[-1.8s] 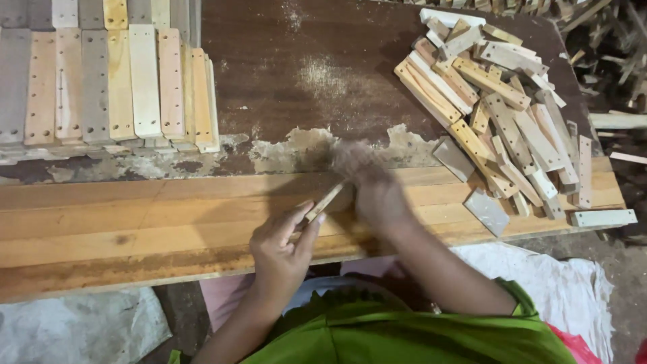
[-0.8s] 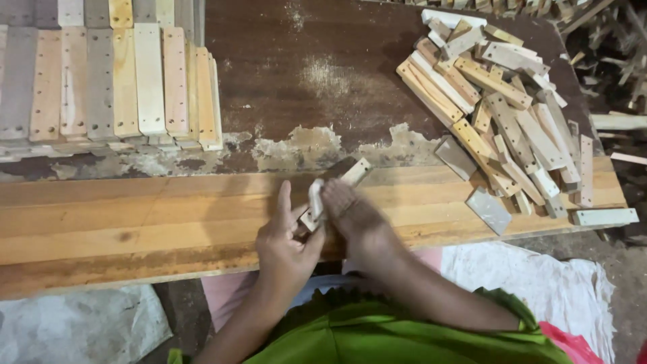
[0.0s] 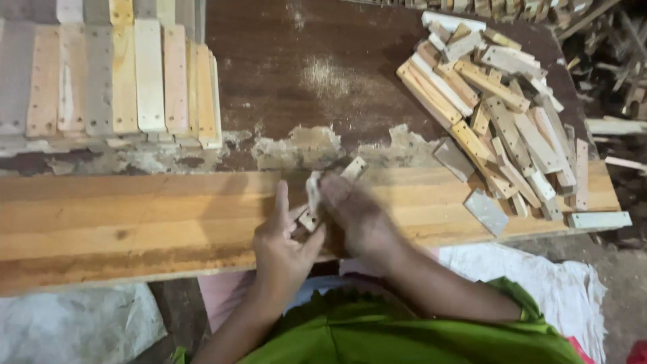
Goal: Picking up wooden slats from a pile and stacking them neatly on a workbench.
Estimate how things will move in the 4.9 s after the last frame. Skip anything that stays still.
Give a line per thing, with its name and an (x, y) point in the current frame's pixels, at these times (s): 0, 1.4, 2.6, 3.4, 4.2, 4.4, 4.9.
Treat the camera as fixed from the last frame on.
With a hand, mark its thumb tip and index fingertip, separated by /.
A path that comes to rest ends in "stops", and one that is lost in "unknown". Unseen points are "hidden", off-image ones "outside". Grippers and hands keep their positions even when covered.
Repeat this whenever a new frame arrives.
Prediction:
pale wooden slat: (333, 193) (329, 188) outside outside outside outside hidden
grey-white wooden slat: (462, 45) (462, 45) (462, 45) (462, 45) (466, 40) (439, 87) (374, 181)
worn folded sandpaper: (319, 190) (352, 148) outside (475, 128) (510, 158) (519, 163) (362, 190)
left hand: (319, 227)/(285, 185) (316, 217)/(304, 219) (178, 95)/(160, 32) (411, 141)/(412, 125) (455, 55)/(443, 53) (417, 110)/(414, 98) (341, 218)/(335, 214)
right hand: (343, 229)/(324, 186) (376, 153)/(360, 144) outside (441, 141)/(468, 106) (465, 167)/(471, 162) (467, 174)/(469, 164) (370, 215)/(352, 188)

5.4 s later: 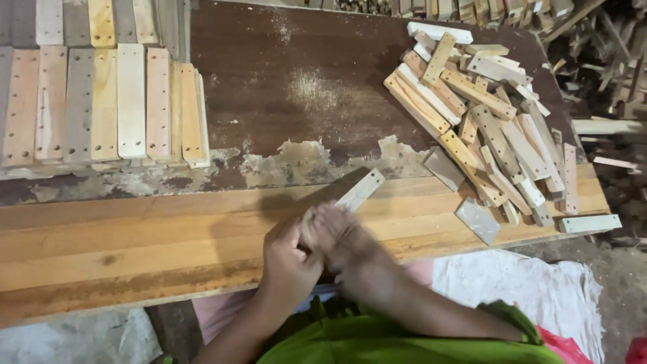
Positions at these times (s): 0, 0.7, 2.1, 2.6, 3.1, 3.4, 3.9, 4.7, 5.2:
grey-white wooden slat: (349, 200) (350, 197) (346, 199) (343, 198) (345, 197) (345, 200) (343, 194) (329, 197) (338, 211)
worn folded sandpaper: (317, 224) (340, 210) (435, 207) stops
brown sandpaper square: (444, 169) (444, 169) (437, 174) (394, 167) (328, 214) (330, 223) (331, 222) (359, 170) (366, 178)
left hand: (319, 234)/(315, 242) (326, 231)/(322, 229) (329, 233)/(321, 212) (328, 234)/(314, 213) (328, 236)/(316, 227) (327, 239)/(320, 219) (323, 237)/(312, 214) (322, 227)/(308, 207) (326, 235)/(320, 224)
right hand: (341, 248)/(318, 215) (358, 238)/(340, 203) (428, 165)/(441, 170) (412, 160)/(411, 152) (345, 234)/(327, 209) (343, 251)/(331, 213) (348, 245)/(327, 218) (366, 188)/(357, 174) (354, 218)/(349, 176)

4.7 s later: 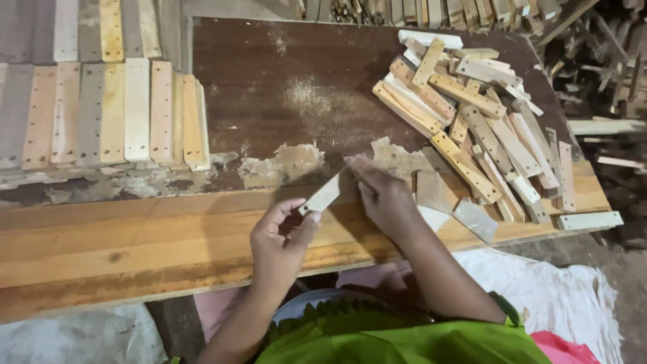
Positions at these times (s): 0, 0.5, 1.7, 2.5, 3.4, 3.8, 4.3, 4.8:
grey-white wooden slat: (327, 192) (335, 204) (330, 207) (325, 205) (328, 203) (329, 202) (269, 138) (184, 8)
brown sandpaper square: (357, 168) (363, 175) (359, 185) (353, 180) (354, 170) (346, 168) (262, 132) outside
left hand: (319, 220)/(306, 201) (323, 227)/(316, 216) (328, 232)/(298, 200) (323, 234)/(292, 197) (316, 228)/(308, 224) (314, 231)/(309, 223) (257, 178)/(251, 183) (173, 121)/(130, 82)
right hand: (363, 184)/(353, 170) (353, 214)/(346, 173) (361, 220)/(348, 190) (359, 223)/(348, 184) (358, 193)/(353, 172) (360, 195)/(342, 173) (285, 131)/(297, 134) (176, 0)/outside

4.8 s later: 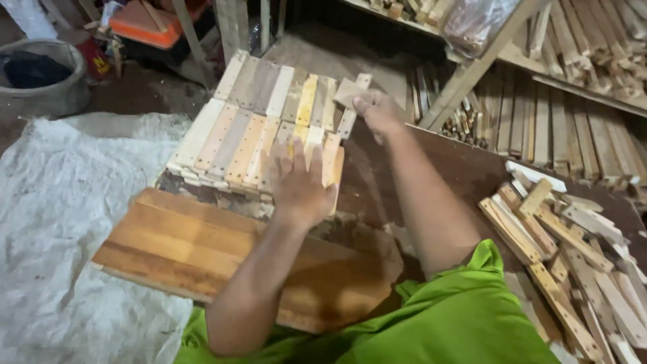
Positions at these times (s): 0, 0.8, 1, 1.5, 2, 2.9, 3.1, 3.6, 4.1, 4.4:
orange-grained wooden slat: (505, 231) (505, 231) (505, 231) (505, 231) (496, 233) (436, 299) (434, 298) (431, 305) (429, 299) (429, 296)
brown sandpaper square: (351, 94) (357, 102) (403, 137) (523, 288) (538, 315) (439, 289) (453, 283) (434, 303) (405, 319) (440, 289)
left hand: (337, 185)/(316, 149) (343, 171)/(317, 143) (384, 208)/(378, 190) (495, 239)/(503, 227) (488, 236)/(486, 232) (430, 321)/(426, 298) (428, 317)/(425, 295) (422, 315)/(417, 297) (413, 314)/(416, 304) (419, 316)/(415, 300)
right hand: (352, 100)/(354, 98) (360, 104)/(363, 102) (410, 146)/(412, 146) (519, 301)/(523, 312) (533, 321)/(542, 314) (443, 335)/(428, 288) (453, 321)/(443, 279) (450, 333)/(441, 292) (417, 352)/(405, 312) (432, 325)/(427, 291)

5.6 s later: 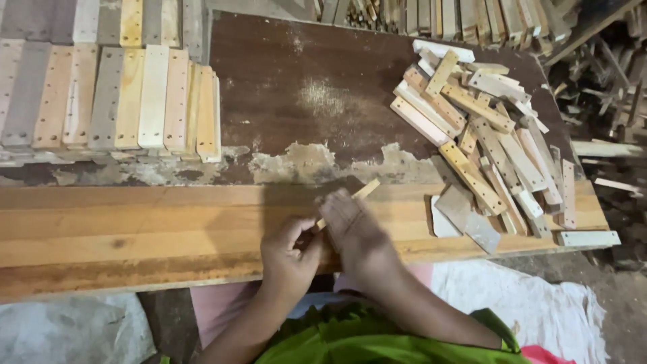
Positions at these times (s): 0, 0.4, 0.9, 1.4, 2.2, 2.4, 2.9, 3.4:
brown sandpaper square: (336, 207) (354, 191) (318, 237) (334, 204) (376, 189) (326, 229) (322, 229) (351, 193)
left hand: (323, 231)/(318, 228) (327, 232)/(319, 229) (320, 236)/(315, 235) (317, 233)/(316, 231) (329, 240)/(312, 212) (327, 239)/(316, 221) (318, 235)/(302, 212) (324, 238)/(303, 210)
right hand: (348, 228)/(330, 201) (381, 214)/(341, 184) (327, 251)/(311, 226) (336, 228)/(322, 200) (374, 205)/(359, 178) (344, 244)/(333, 210) (334, 248)/(320, 226) (348, 227)/(334, 200)

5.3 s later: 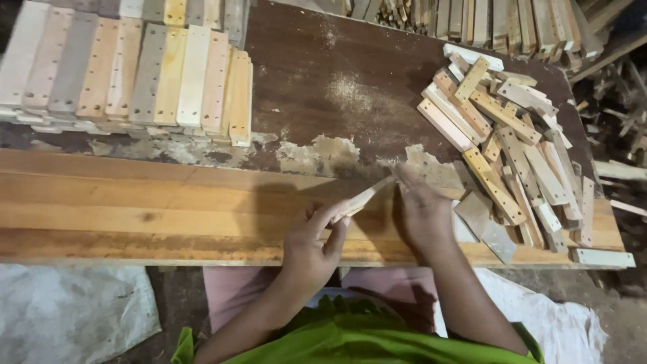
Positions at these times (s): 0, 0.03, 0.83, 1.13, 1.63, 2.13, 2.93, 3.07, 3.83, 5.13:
orange-grained wooden slat: (362, 199) (361, 198) (239, 98) (239, 99) (243, 95) stops
yellow wooden slat with holes: (471, 79) (471, 79) (471, 79) (471, 79) (471, 79) (471, 79) (389, 187) (372, 197) (360, 196) (359, 196)
brown sandpaper square: (404, 180) (412, 181) (260, 100) (267, 110) (290, 107) (444, 193) (433, 191) (408, 186) (358, 197) (368, 188)
left hand: (340, 220)/(349, 203) (338, 221)/(341, 204) (256, 167)/(229, 148) (265, 174)/(232, 142) (274, 168)/(248, 144) (448, 128)/(451, 113) (374, 207)/(366, 186) (358, 228)/(349, 203) (340, 229)/(343, 203) (339, 229)/(340, 206)
right hand: (399, 192)/(387, 191) (409, 188)/(402, 179) (242, 78)/(254, 89) (241, 83)/(259, 95) (283, 82)/(292, 81) (433, 198)/(445, 191) (437, 200)/(442, 184) (413, 197)/(409, 174) (356, 245)/(350, 202) (376, 212)/(361, 185)

